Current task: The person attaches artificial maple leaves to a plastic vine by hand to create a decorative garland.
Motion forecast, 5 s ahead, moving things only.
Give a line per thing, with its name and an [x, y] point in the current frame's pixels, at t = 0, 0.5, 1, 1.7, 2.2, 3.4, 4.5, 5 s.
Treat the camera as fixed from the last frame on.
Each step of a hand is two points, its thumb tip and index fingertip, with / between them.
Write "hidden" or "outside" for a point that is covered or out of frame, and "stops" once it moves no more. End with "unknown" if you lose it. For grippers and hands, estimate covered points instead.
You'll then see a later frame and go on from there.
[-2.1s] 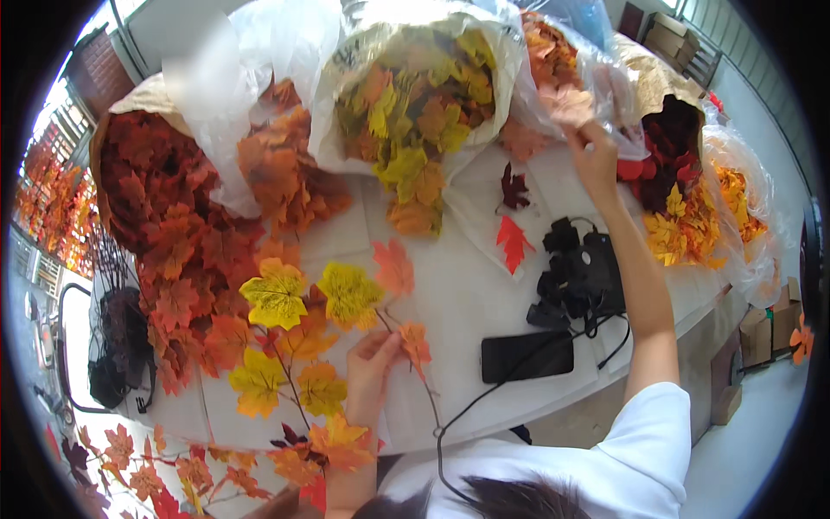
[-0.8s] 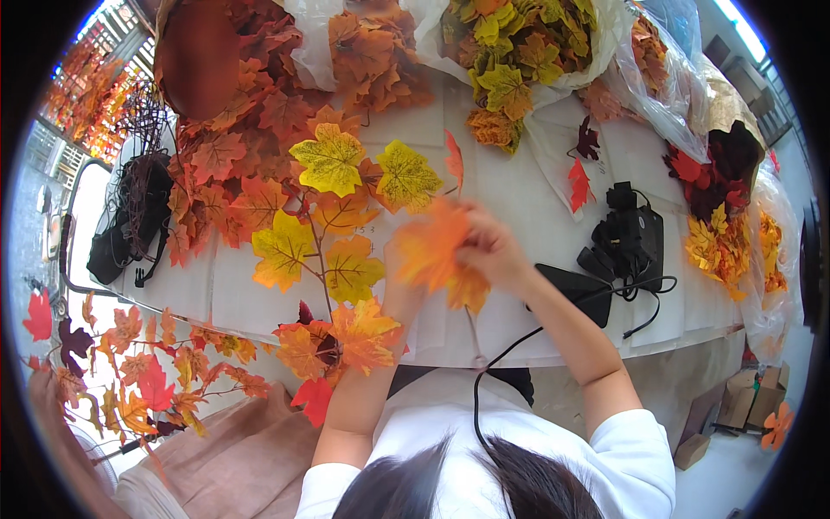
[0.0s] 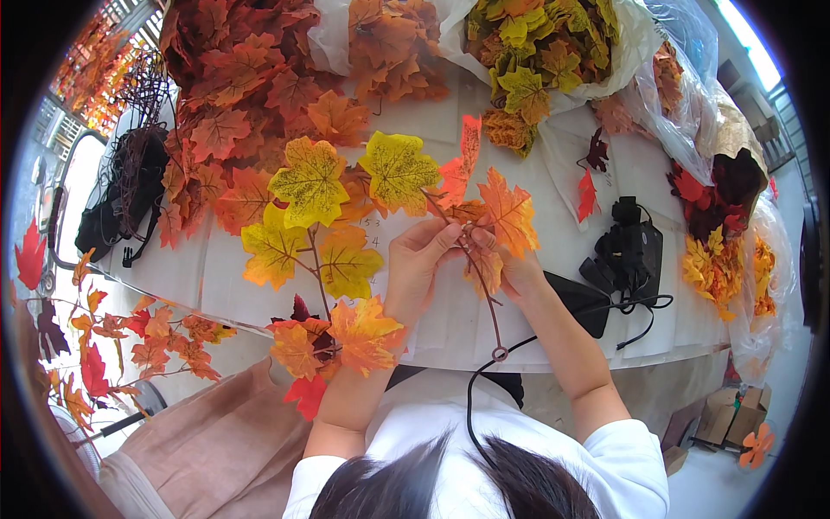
autumn maple leaf garland: [318, 265] [318, 265] [318, 268] [323, 266] [331, 254] [301, 256] [294, 271] [294, 275]
light orange maple leaf sprig: [499, 227] [500, 230] [495, 224] [510, 200] [499, 221] [437, 201] [447, 217] [458, 219]
red-orange maple leaf sprig: hidden hidden hidden hidden [393, 60] [480, 225] [483, 226] [489, 234]
left hand: [451, 228]/[455, 224] [450, 229]/[457, 223] [447, 234]/[450, 229] [479, 242]/[479, 228] [483, 243]/[493, 239] [443, 224]/[446, 221] [450, 232]/[447, 227] [453, 237]/[451, 227]
right hand: [481, 230]/[479, 222] [478, 231]/[475, 224] [470, 235]/[467, 233] [484, 217]/[482, 208] [426, 59]/[416, 47] [479, 234]/[479, 220] [470, 240]/[469, 231] [471, 245]/[474, 241]

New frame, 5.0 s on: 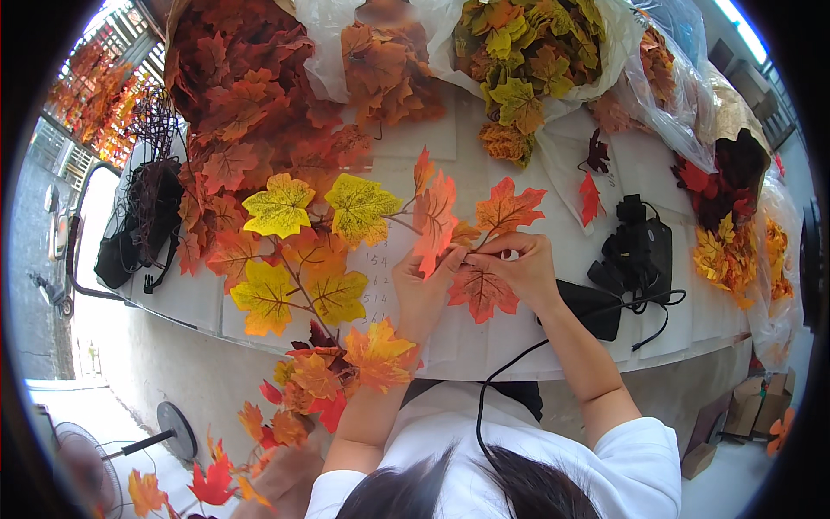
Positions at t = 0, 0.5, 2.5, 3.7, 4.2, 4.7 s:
autumn maple leaf garland: [309, 297] [304, 299] [205, 414] [224, 456] [390, 241] [303, 235]
left hand: [458, 252]/[456, 242] [451, 250]/[448, 254] [119, 480]/[117, 466] unknown
right hand: [476, 259]/[480, 254] [477, 256]/[475, 247] [344, 173]/[331, 147] [240, 474]/[241, 463] [757, 209]/[750, 208] unknown

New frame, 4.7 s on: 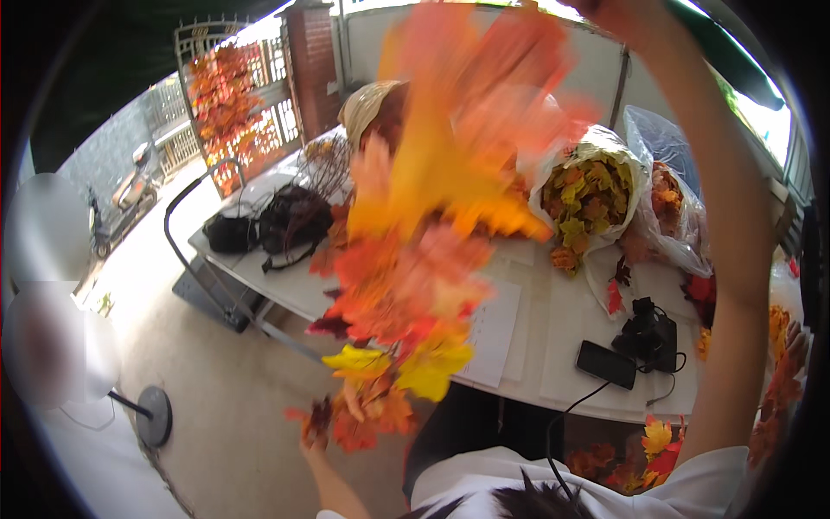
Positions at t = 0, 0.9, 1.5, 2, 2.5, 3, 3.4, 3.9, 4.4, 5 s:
autumn maple leaf garland: [409, 285] [530, 27] [608, 128] stops
brown plastic vine with loop: hidden hidden hidden hidden [297, 143] [374, 201] [346, 302] [484, 339] [466, 313] [439, 312]
left hand: [301, 392]/[305, 381] outside [696, 308]/[722, 286] [339, 269]/[341, 267] [305, 135]/[307, 134] [328, 248]/[328, 245] [204, 395]/[207, 395] [284, 429]/[278, 423] [449, 283]/[467, 280] [435, 294]/[434, 291]
right hand: [528, 36]/[519, 71] [673, 104]/[665, 96] [656, 199]/[658, 193] [594, 242]/[591, 223] [458, 286]/[446, 283] [372, 98]/[350, 101] [505, 161]/[506, 160] [493, 270]/[485, 289] [480, 336]/[483, 361] [460, 246]/[457, 235]

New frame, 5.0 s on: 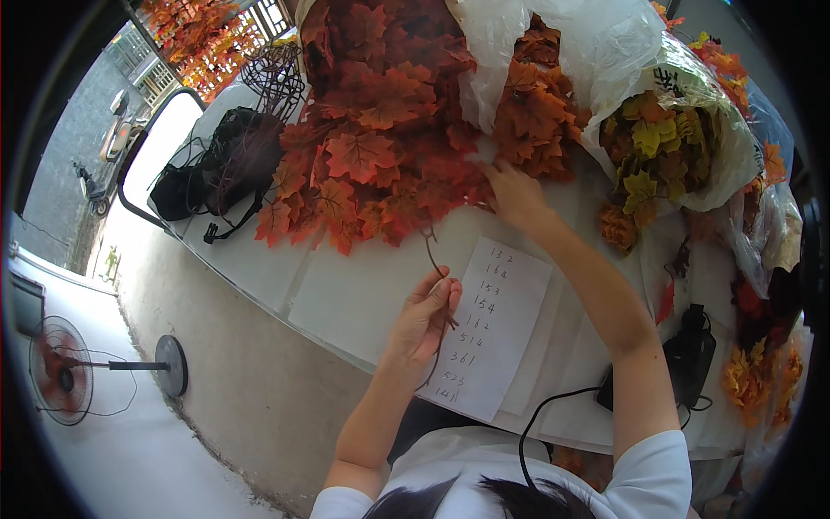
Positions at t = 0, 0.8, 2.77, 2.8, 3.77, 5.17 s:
brown plastic vine with loop: [445, 311] [500, 325] [511, 346] [511, 343] [537, 330] [540, 330]
coral and orange maple leaf sprig: [467, 182] [509, 246] [504, 291] [501, 291] [515, 301] [537, 331]
yellow-green maple leaf sprig: hidden hidden [637, 193] [635, 194] [588, 332] [581, 336]
left hand: [441, 283]/[441, 276] [489, 300]/[490, 296] [517, 340]/[521, 333] [516, 337]/[519, 330] [537, 326]/[538, 333] [547, 331]/[548, 329]
right hand: [490, 190]/[486, 173] [531, 282]/[534, 273] [643, 202]/[646, 201] [649, 200]/[651, 199] [552, 336]/[555, 329] [561, 335]/[556, 327]

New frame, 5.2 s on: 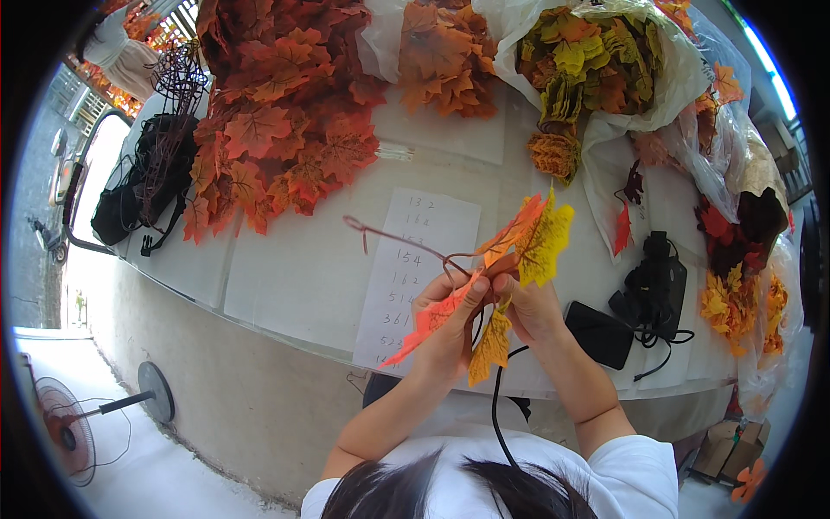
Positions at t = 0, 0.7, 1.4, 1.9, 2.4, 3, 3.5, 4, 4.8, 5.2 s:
brown plastic vine with loop: [469, 278] [462, 281] [460, 279] [460, 280] [454, 282] [463, 278] [291, 298] [391, 253] [440, 255] [434, 251]
coral and orange maple leaf sprig: [467, 279] [445, 283] [432, 276] [438, 281] [450, 279] [457, 267] [254, 200] [315, 215] [406, 207] [404, 203]
yellow-green maple leaf sprig: [521, 279] [504, 283] [499, 287] [494, 287] [493, 281] [502, 258] [293, 237] [368, 235] [424, 248] [413, 245]
orange maple leaf sprig: hidden hidden hidden hidden hidden hidden [442, 39] [513, 145] [541, 153] [509, 112]
left hand: [477, 278]/[481, 276] [461, 275]/[471, 264] [456, 271]/[465, 265] [459, 274]/[467, 275] [452, 272]/[451, 272] [463, 271]/[468, 262] [263, 267]/[270, 243] [370, 237]/[372, 231] [441, 250]/[445, 249] [435, 250]/[438, 245]
right hand: [496, 280]/[492, 272] [483, 278]/[474, 270] [477, 282]/[475, 273] [477, 282]/[471, 278] [476, 278]/[469, 266] [480, 268]/[478, 248] [434, 58]/[431, 49] [522, 190]/[525, 182] [536, 199]/[542, 198] [529, 154]/[533, 147]

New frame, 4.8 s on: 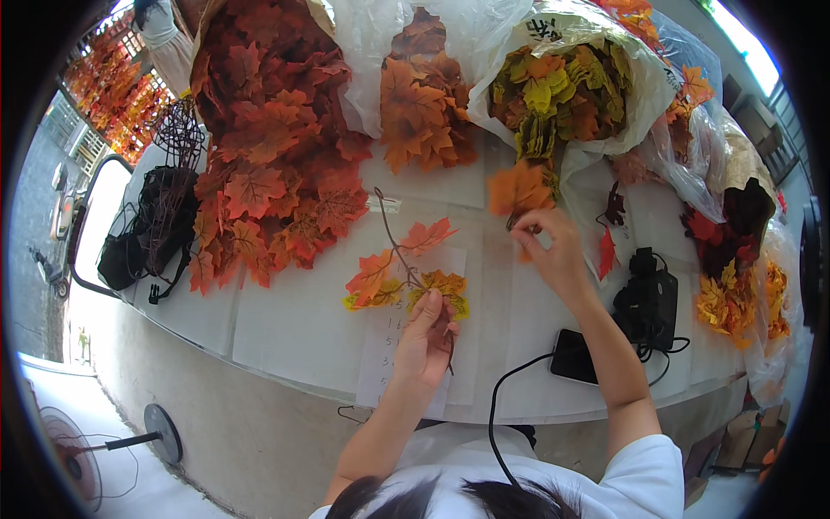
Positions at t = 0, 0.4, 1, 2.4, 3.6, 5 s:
brown plastic vine with loop: [431, 298] [424, 295] [436, 300] [428, 313] [431, 315] [440, 284]
coral and orange maple leaf sprig: [396, 257] [394, 253] [405, 234] [367, 263] [391, 258] [400, 195]
yellow-green maple leaf sprig: [415, 293] [405, 292] [406, 280] [390, 298] [404, 296] [417, 245]
orange maple leaf sprig: [519, 192] [485, 158] [483, 257] [479, 265] [489, 284] [498, 241]
left hand: [430, 294]/[435, 293] [425, 294]/[428, 290] [437, 302]/[439, 297] [425, 314]/[422, 306] [431, 316]/[429, 309] [398, 313]/[423, 303]
right hand: [517, 237]/[523, 235] [507, 195]/[509, 189] [469, 308]/[482, 297] [460, 321]/[474, 313] [452, 314]/[461, 298] [450, 267]/[460, 236]

